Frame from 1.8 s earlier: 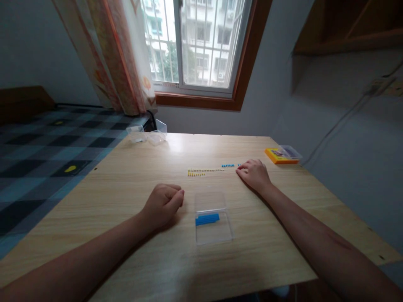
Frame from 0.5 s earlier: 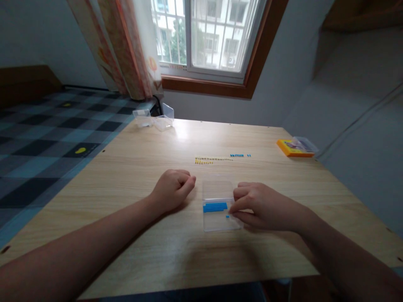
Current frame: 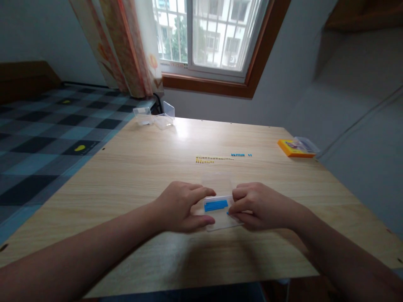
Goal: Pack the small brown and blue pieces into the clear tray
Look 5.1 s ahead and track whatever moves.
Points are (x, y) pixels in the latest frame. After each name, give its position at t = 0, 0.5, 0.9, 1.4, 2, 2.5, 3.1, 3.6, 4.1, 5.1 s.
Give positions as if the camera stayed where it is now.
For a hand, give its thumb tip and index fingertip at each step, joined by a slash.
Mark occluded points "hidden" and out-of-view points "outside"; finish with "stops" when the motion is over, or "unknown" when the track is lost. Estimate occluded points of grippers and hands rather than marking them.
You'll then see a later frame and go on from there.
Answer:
left hand: (213, 221)/(214, 198) (216, 235)/(215, 199) (214, 231)/(215, 198) stops
right hand: (237, 214)/(236, 221) (232, 210)/(237, 216) (232, 209)/(236, 216) (231, 210)/(236, 218) (244, 163)/(239, 162) (240, 157)/(235, 153) (238, 148)/(232, 151) (264, 140)/(255, 156) (257, 159)/(257, 159) (234, 211)/(227, 216)

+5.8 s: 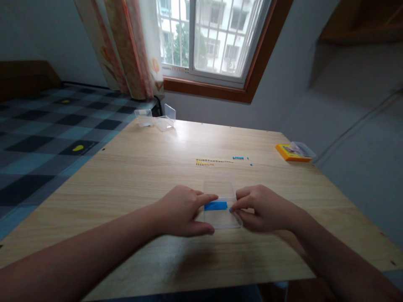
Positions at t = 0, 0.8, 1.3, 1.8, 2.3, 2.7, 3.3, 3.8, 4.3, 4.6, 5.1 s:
small blue piece: hidden hidden hidden hidden hidden hidden hidden (241, 168) (237, 192) (226, 218) (227, 218)
right hand: (239, 215)/(236, 221) (237, 214)/(231, 218) (237, 211)/(233, 217) (241, 197)/(239, 202) (259, 159)/(254, 152) (242, 164)/(237, 156) (239, 165)/(234, 160) (243, 169)/(242, 168) (240, 190)/(239, 194) (231, 218)/(229, 223) (237, 221)/(235, 227)

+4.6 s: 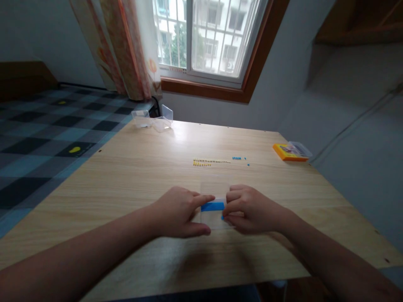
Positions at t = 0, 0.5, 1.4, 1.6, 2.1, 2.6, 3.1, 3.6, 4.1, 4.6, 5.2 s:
small blue piece: (223, 218) (224, 218) (225, 204) (225, 204) hidden hidden hidden hidden hidden hidden hidden
small blue piece: hidden hidden hidden hidden hidden hidden hidden hidden (239, 168) (239, 181) (224, 218)
right hand: (227, 218)/(225, 223) (233, 222)/(231, 227) (230, 208)/(234, 215) (230, 208)/(232, 214) (257, 162)/(253, 164) (249, 164)/(246, 159) (237, 166)/(233, 158) (235, 166)/(232, 158) (242, 167)/(241, 165) (241, 182)/(239, 184) (229, 219)/(230, 224)

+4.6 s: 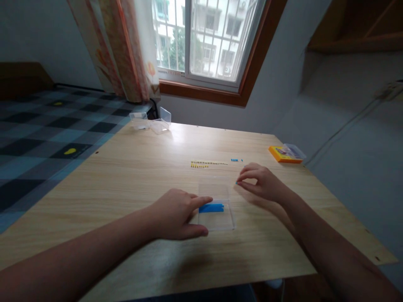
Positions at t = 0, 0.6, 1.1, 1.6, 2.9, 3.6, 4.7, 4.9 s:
small blue piece: (237, 183) (222, 219) (222, 220) hidden (224, 207) stops
right hand: (238, 183)/(237, 186) (226, 220)/(227, 225) (230, 222)/(227, 226) (232, 214)/(236, 221) (229, 209)/(234, 217) (230, 209)/(235, 217) (230, 214)/(237, 222) (230, 213)/(236, 222)

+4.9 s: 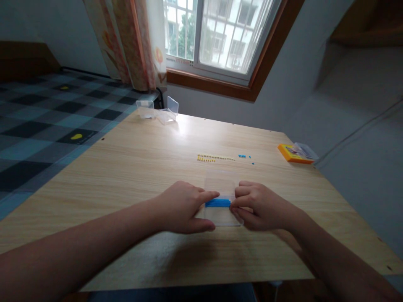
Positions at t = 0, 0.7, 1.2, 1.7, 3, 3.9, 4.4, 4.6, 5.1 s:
small blue piece: hidden hidden hidden (242, 164) (228, 218) (232, 201) stops
right hand: (236, 210)/(242, 219) (250, 161)/(248, 152) (243, 164)/(239, 155) (248, 163)/(244, 160) (237, 219)/(232, 223) (237, 204)/(242, 212) stops

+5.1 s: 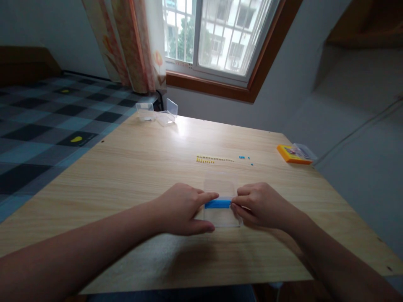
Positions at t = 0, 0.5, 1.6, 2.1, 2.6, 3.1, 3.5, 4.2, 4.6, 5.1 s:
small blue piece: hidden hidden hidden (244, 182) (244, 184) (228, 216) (227, 217) (228, 217) (230, 212) (231, 207)
right hand: (236, 206)/(242, 213) (236, 206)/(240, 213) (242, 167)/(238, 162) (246, 181)/(244, 184) (247, 184)/(245, 186) (233, 217)/(232, 221) (234, 217)/(232, 221) (238, 220)/(234, 225) (240, 216)/(246, 223) (239, 210)/(238, 216)

